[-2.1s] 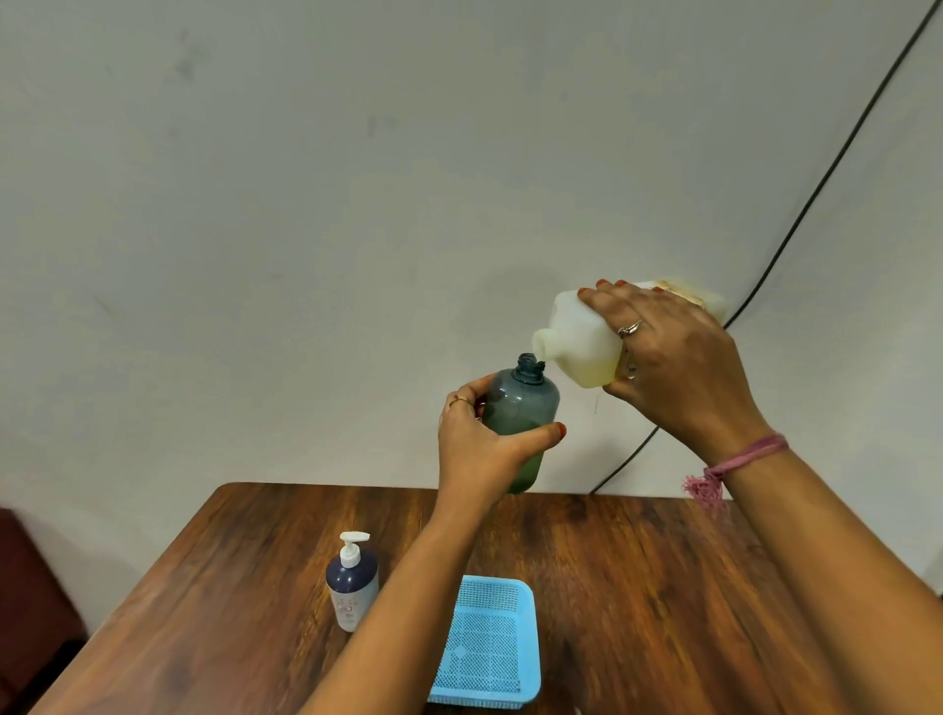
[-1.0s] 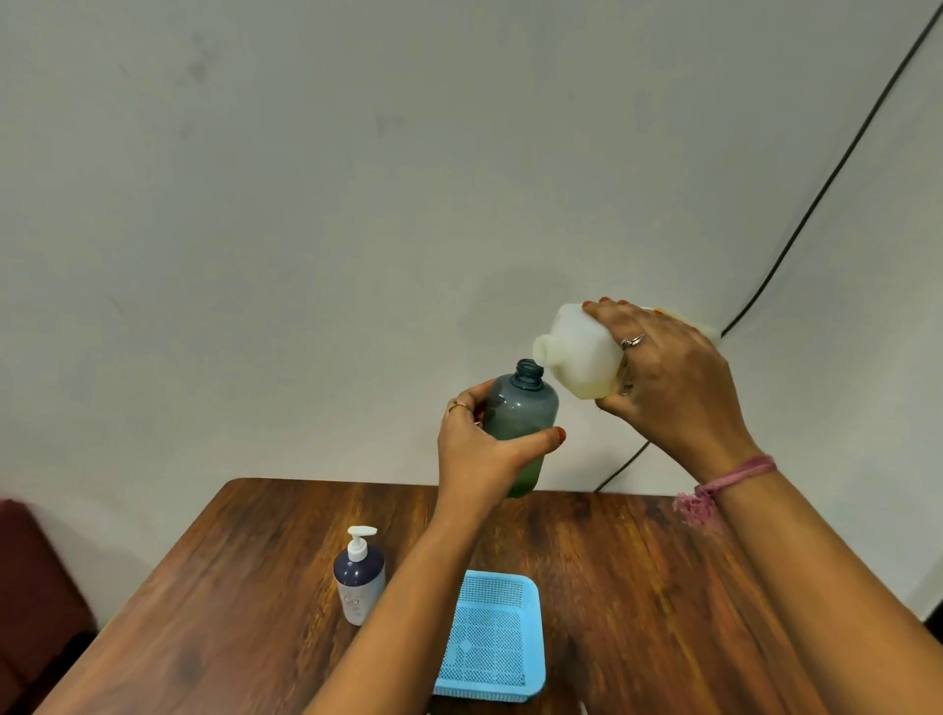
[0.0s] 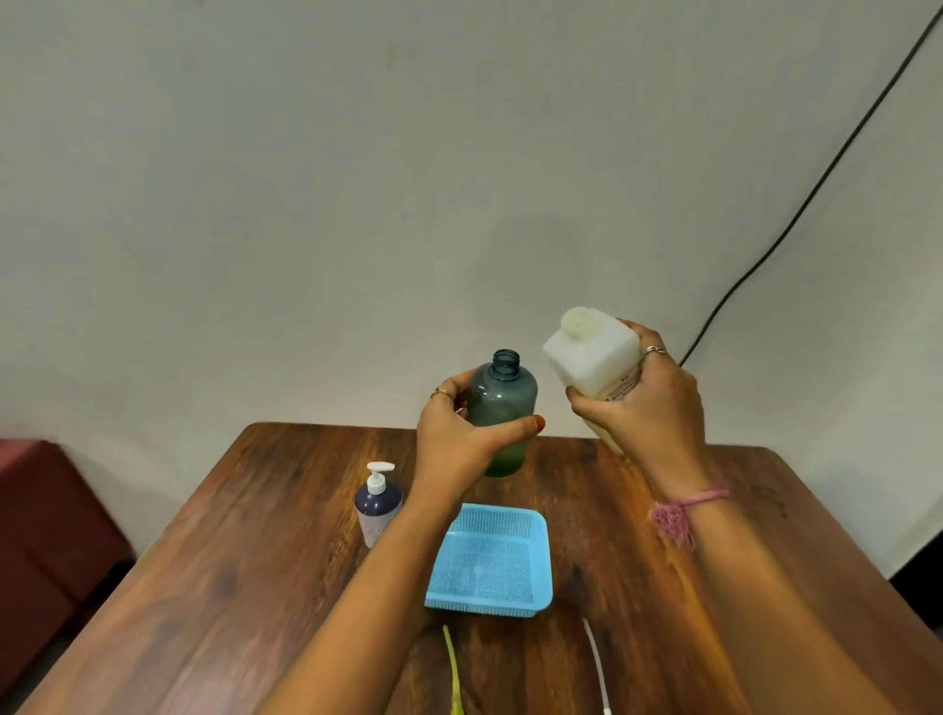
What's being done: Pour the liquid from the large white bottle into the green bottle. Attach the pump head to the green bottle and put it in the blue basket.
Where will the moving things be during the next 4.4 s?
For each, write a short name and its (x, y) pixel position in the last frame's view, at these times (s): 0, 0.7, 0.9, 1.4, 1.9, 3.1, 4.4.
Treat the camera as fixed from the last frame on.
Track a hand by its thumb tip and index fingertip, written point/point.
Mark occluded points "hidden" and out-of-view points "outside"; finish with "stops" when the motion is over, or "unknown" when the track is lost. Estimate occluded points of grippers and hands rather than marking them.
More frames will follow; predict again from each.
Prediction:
translucent green bottle: (501, 410) (393, 623) (391, 664) (388, 701) (390, 707) (386, 602) (388, 469)
large white bottle: (604, 373) (508, 622) (506, 666) (508, 707) outside stops
dark green pump head with yellow tube: (457, 705) (457, 705) (457, 705) (457, 705) (457, 705) (463, 573) (380, 401)
left hand: (540, 419)/(485, 366) (414, 663)/(392, 593) (411, 711)/(391, 638) outside/(388, 669) outside/(380, 663) (400, 651)/(375, 585) (405, 508)/(374, 437)
right hand: (565, 390)/(611, 319) (505, 616)/(571, 582) (505, 663)/(574, 635) (512, 710)/(584, 680) outside (469, 596)/(467, 555) (367, 418)/(385, 418)

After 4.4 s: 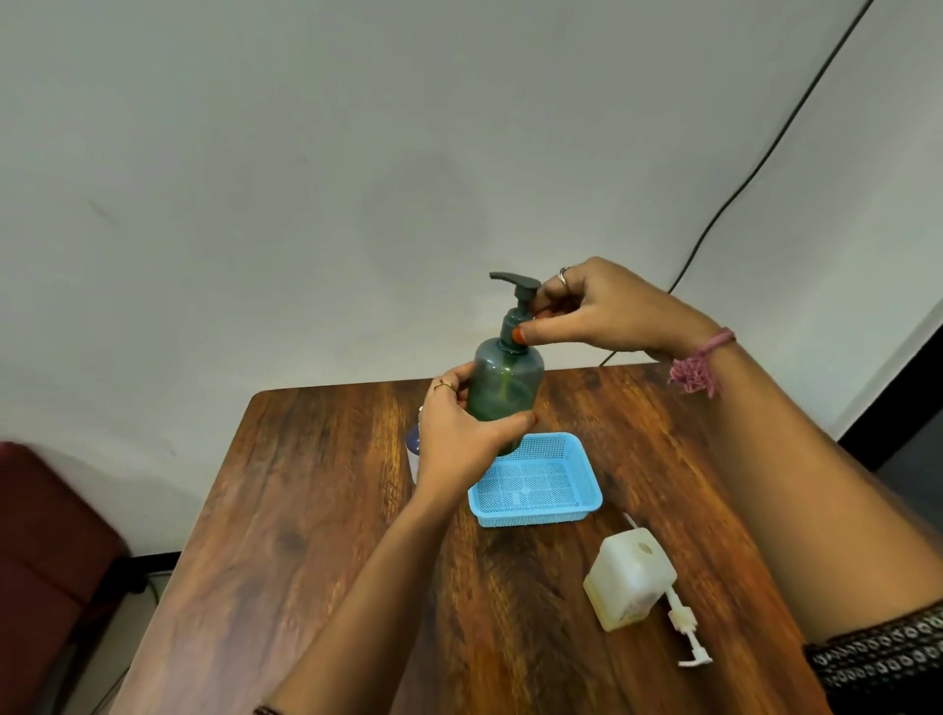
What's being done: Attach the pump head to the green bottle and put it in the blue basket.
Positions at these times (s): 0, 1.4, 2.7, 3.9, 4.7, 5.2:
translucent green bottle: (504, 386) (506, 361) (497, 354) (508, 363) (508, 372) (501, 384)
dark green pump head with yellow tube: (517, 318) (516, 281) (506, 275) (519, 290) (516, 298) (512, 312)
left hand: (534, 415)/(479, 362) (539, 383)/(480, 337) (529, 369)/(469, 331) (540, 383)/(479, 341) (538, 398)/(488, 354) (525, 412)/(496, 367)
right hand: (512, 334)/(524, 333) (512, 297)/(507, 268) (480, 291)/(507, 266) (506, 312)/(494, 283) (505, 312)/(493, 291) (486, 335)/(499, 299)

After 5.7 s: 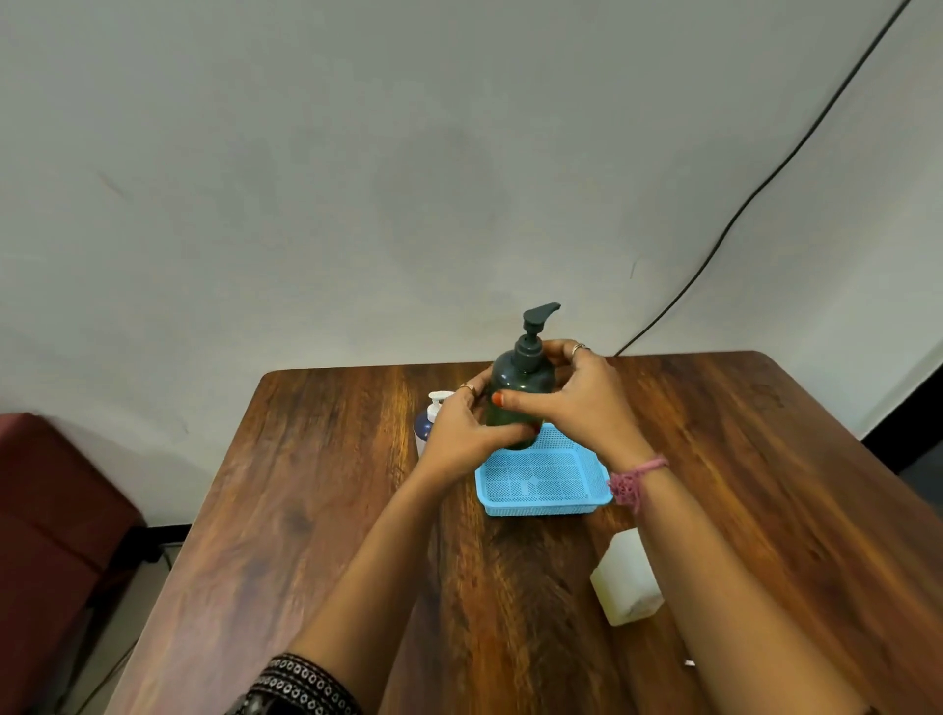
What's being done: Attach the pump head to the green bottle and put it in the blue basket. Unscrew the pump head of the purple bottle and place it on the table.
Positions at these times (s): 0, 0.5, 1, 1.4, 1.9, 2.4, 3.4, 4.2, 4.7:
translucent green bottle: (519, 394) (513, 439) (501, 454) stops
dark green pump head with yellow tube: (530, 339) (518, 400) (505, 421) stops
purple bottle with white label: (426, 433) (426, 433) (426, 433) (426, 433) (432, 431) (440, 451) (520, 463) (526, 454) (520, 444)
white pump head with tube: (435, 408) (435, 408) (435, 408) (435, 408) (438, 411) (451, 422) (532, 387) (526, 367) (526, 357)
left hand: (529, 436)/(509, 381) (445, 499)/(434, 474) (427, 506)/(422, 485) (436, 478)/(412, 456) (459, 450)/(421, 416) (477, 476)/(428, 433) (558, 453)/(486, 406) (560, 443)/(489, 392) (557, 434)/(486, 384)
right hand: (498, 396)/(527, 347) (490, 427)/(524, 409) (482, 446)/(514, 430) (485, 460)/(527, 433) (509, 513)/(527, 489) (511, 481)/(525, 461) (501, 393)/(523, 367) (507, 381)/(507, 330) (490, 372)/(523, 295)

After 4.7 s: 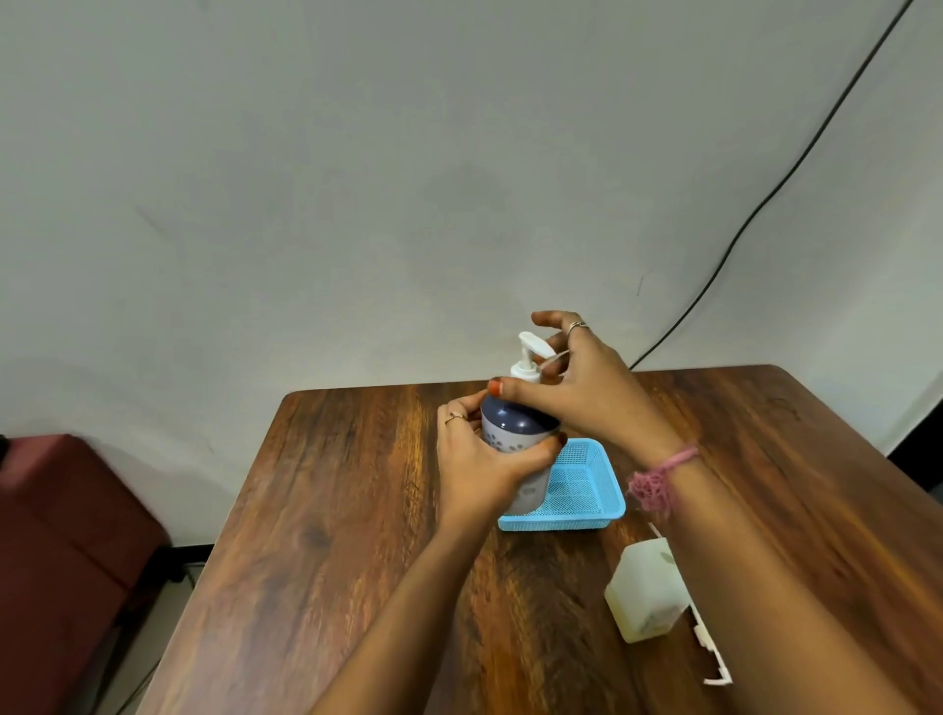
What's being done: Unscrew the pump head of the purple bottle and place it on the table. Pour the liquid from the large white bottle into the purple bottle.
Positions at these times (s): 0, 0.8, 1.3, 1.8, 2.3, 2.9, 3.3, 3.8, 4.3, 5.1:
large white bottle: (648, 590) (648, 590) (648, 590) (648, 590) (648, 590) (648, 590) (648, 590) (648, 590) (648, 590) (689, 454)
purple bottle with white label: (519, 447) (515, 441) (511, 444) (490, 465) (482, 473) (463, 499) (471, 513) (474, 513) (489, 506) (566, 438)
white pump head with tube: (526, 369) (519, 365) (532, 346) (572, 316) (579, 343) (582, 598) (570, 626) (566, 626) (654, 518) (654, 518)
left hand: (560, 442)/(492, 396) (554, 436)/(490, 392) (550, 447)/(485, 400) (522, 480)/(466, 430) (515, 487)/(460, 440) (493, 509)/(440, 470) (502, 524)/(449, 482) (504, 525)/(451, 483) (518, 518)/(470, 473) (596, 446)/(536, 400)
right hand: (493, 383)/(524, 311) (507, 377)/(536, 308) (515, 358)/(544, 301) (551, 318)/(588, 284) (564, 346)/(600, 315) (580, 593)/(592, 586) (567, 625)/(579, 624) (576, 631)/(593, 629) (630, 600)/(712, 590) (659, 454)/(714, 434)

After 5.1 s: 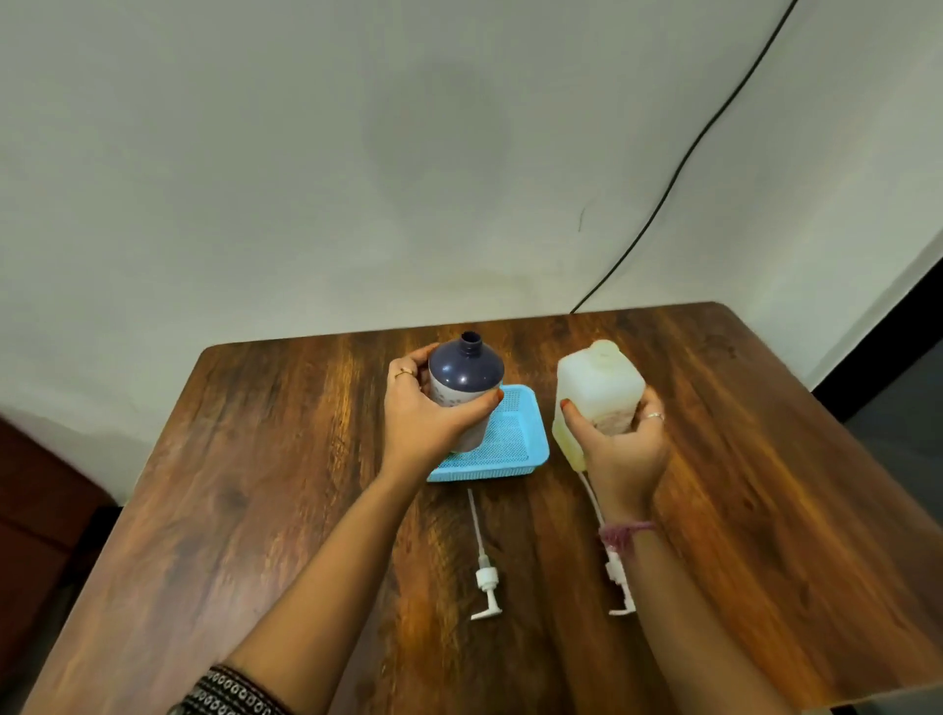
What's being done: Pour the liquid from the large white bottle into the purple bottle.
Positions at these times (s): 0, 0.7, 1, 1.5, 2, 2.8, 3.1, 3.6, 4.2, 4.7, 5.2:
large white bottle: (597, 402) (688, 133) (703, 85) (720, 72) (745, 50) (761, 25) (767, 18) (774, 15) (777, 16) stops
purple bottle with white label: (464, 391) (577, 218) (588, 195) (601, 187) (610, 175) (612, 176) (616, 176) (615, 179) stops
left hand: (497, 398)/(437, 349) (629, 207)/(540, 158) (642, 185)/(549, 134) (652, 177)/(566, 128) (664, 166)/(572, 115) (667, 166)/(575, 112) (668, 165)/(579, 111) (670, 168)/(578, 114) (668, 172)/(574, 122) (670, 174)/(575, 126) (672, 175)/(582, 124)
right hand: (567, 403)/(627, 379) (638, 179)/(689, 89) (663, 142)/(709, 26) (681, 137)/(718, 16) (697, 110)/outside (706, 93)/outside (713, 86)/outside (717, 86)/outside (721, 88)/outside (723, 88)/outside (727, 86)/outside

